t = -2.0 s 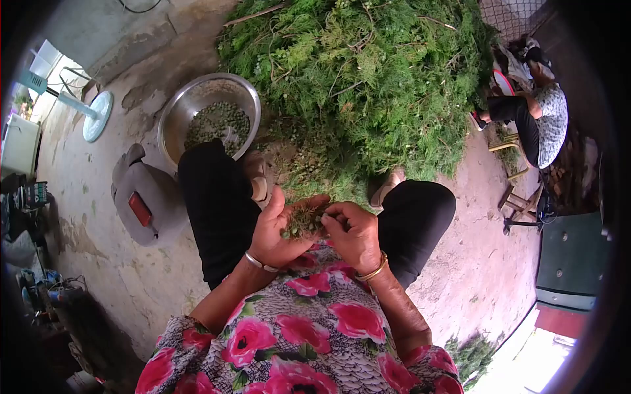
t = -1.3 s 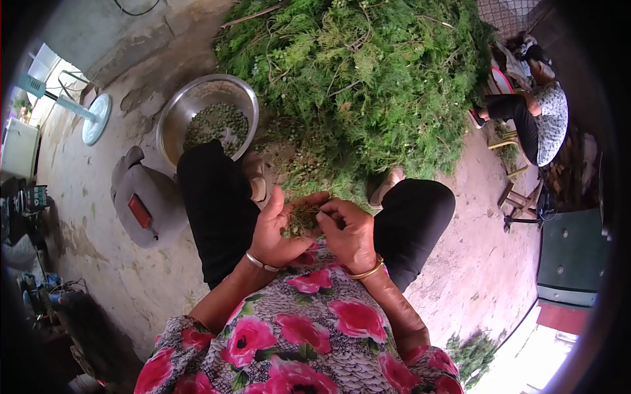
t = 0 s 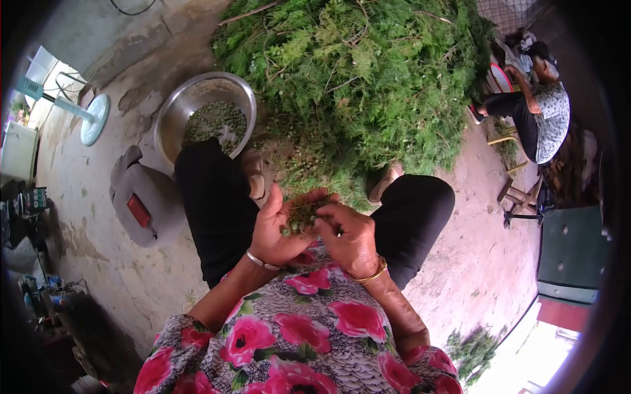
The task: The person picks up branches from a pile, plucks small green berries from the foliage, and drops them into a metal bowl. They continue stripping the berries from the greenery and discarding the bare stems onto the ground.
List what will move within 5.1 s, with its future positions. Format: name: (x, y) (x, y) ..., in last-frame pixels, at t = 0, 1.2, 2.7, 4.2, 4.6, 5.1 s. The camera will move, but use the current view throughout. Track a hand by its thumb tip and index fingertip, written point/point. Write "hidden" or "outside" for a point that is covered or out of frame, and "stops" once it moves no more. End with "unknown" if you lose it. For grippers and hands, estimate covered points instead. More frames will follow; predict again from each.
left hand: (273, 184)/(325, 192) (276, 185)/(326, 192) (274, 181)/(321, 187) (302, 226)/(295, 218) (309, 224)/(301, 216) (286, 166)/(276, 156)
right hand: (321, 221)/(324, 211) (316, 222)/(317, 207) (323, 221)/(322, 214) (323, 101)/(294, 118) (290, 117)/(293, 125) (352, 108)/(351, 113)

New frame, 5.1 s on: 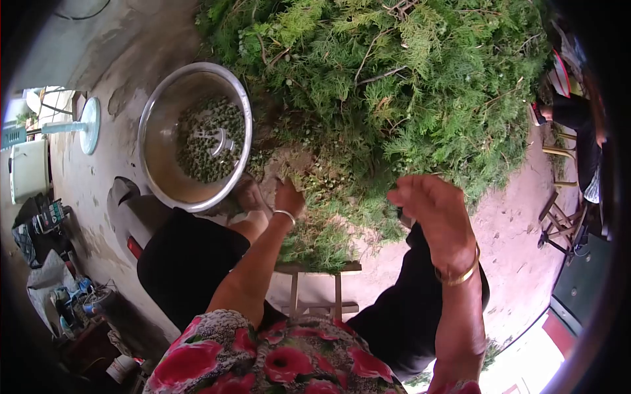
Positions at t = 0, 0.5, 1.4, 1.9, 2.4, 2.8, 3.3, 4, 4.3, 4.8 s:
small handful of loose green berries: hidden hidden hidden hidden hidden hidden hidden hidden (314, 181) (403, 191)
left hand: (301, 191)/(287, 178) (269, 169)/(261, 156) (285, 183)/(284, 178) (284, 168)/(281, 165) (293, 199)/(293, 197) (292, 195)/(293, 196) (300, 169)/(297, 169) (308, 181)/(304, 179) (314, 168)/(316, 171) (392, 181)/(400, 182)
right hand: (402, 191)/(400, 191) (379, 197)/(386, 190) (393, 201)/(395, 189) (389, 197)/(395, 187) (379, 193)/(387, 189) (385, 194)/(392, 186) (384, 207)/(394, 188) (386, 208)/(395, 190) (392, 209)/(397, 185) (411, 201)/(412, 179)

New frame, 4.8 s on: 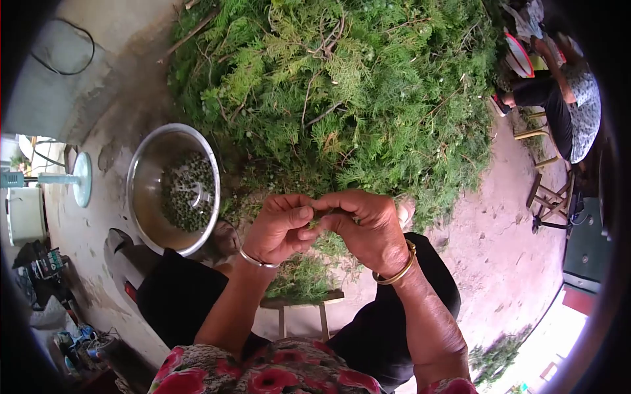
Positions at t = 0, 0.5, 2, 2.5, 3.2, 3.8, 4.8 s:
small handful of loose green berries: (315, 215) (322, 223) (308, 230) (204, 202) hidden hidden hidden
left hand: (303, 208)/(315, 208) (318, 213)/(315, 210) (323, 253)/(323, 253) (216, 207)/(220, 200) (277, 225)/(280, 224) (270, 227)/(270, 223) (272, 223)/(274, 220)
right hand: (326, 221)/(320, 203) (329, 224)/(332, 222) (316, 237)/(319, 238) (340, 230)/(342, 226) (339, 277)/(338, 265) (337, 266)/(331, 246) (329, 272)/(326, 249)

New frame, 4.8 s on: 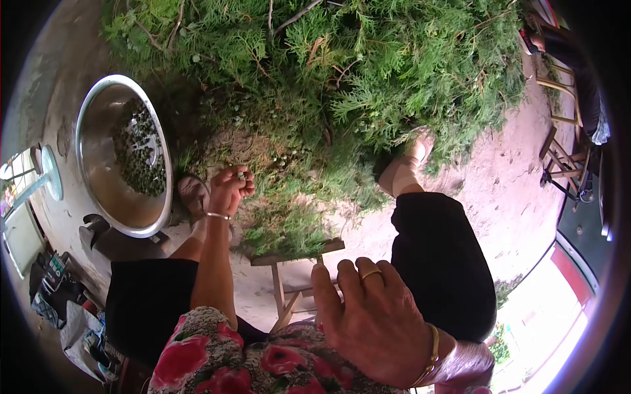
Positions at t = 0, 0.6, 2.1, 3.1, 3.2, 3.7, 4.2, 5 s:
few loose green berries: (242, 178) (274, 168) (268, 171) (282, 159) (268, 164) (292, 156) (286, 172) (289, 156)
left hand: (244, 176)/(246, 170) (280, 166)/(277, 163) (275, 166)/(273, 164) (281, 157)/(281, 153) (274, 157)/(274, 155) (298, 153)/(291, 151) (294, 165)/(295, 165) (296, 150)/(292, 151)
right hand: (332, 311)/(326, 272) (334, 302)/(328, 267) (329, 302)/(321, 268) (333, 301)/(329, 270) (332, 302)/(328, 271) (340, 301)/(336, 279) (333, 304)/(331, 275) (333, 304)/(331, 272)

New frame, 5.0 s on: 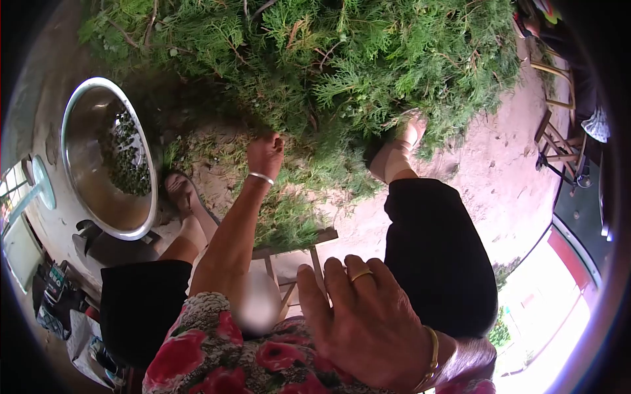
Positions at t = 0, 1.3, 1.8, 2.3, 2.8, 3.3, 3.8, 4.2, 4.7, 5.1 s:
left hand: (282, 139)/(278, 140) (198, 152)/(199, 154) (165, 157)/(165, 152) (245, 152)/(244, 151) (235, 161)/(237, 161) (147, 170)/(149, 169) (185, 180)/(179, 178) (219, 149)/(195, 134) (237, 126)/(229, 115) (267, 191)/(271, 169)
right hand: (321, 307)/(317, 273) (336, 298)/(328, 267) (347, 297)/(336, 265) (340, 299)/(331, 266) (338, 300)/(331, 263) (351, 295)/(344, 263) (313, 314)/(299, 269) (308, 310)/(296, 261) (310, 308)/(291, 259) (318, 307)/(301, 266)

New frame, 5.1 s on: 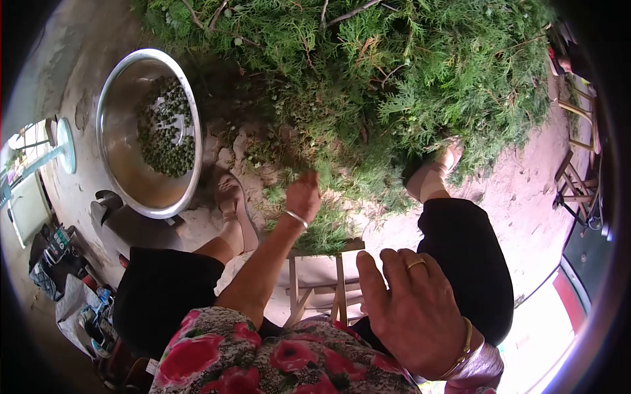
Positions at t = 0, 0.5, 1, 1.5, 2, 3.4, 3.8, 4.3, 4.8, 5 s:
small cypress sprig bunch with green berries: hidden hidden hidden (254, 157) (267, 144) (230, 125) (255, 141) (344, 291) (333, 273) (332, 277)
left hand: (309, 193)/(316, 172) (250, 154)/(247, 153) (271, 134)/(269, 129) (253, 147)/(250, 144) (271, 146)/(270, 145) (236, 119)/(229, 121) (256, 121)/(257, 120) (385, 275)/(378, 254) (242, 189)/(380, 221) (244, 194)/(372, 224)
right hand: (375, 299)/(369, 259) (372, 302)/(367, 258) (376, 294)/(365, 255) (380, 296)/(370, 257) (373, 290)/(372, 254) (381, 283)/(371, 247) (417, 247)/(418, 215) (419, 300)/(385, 243) (408, 262)/(381, 247) (437, 264)/(416, 265)

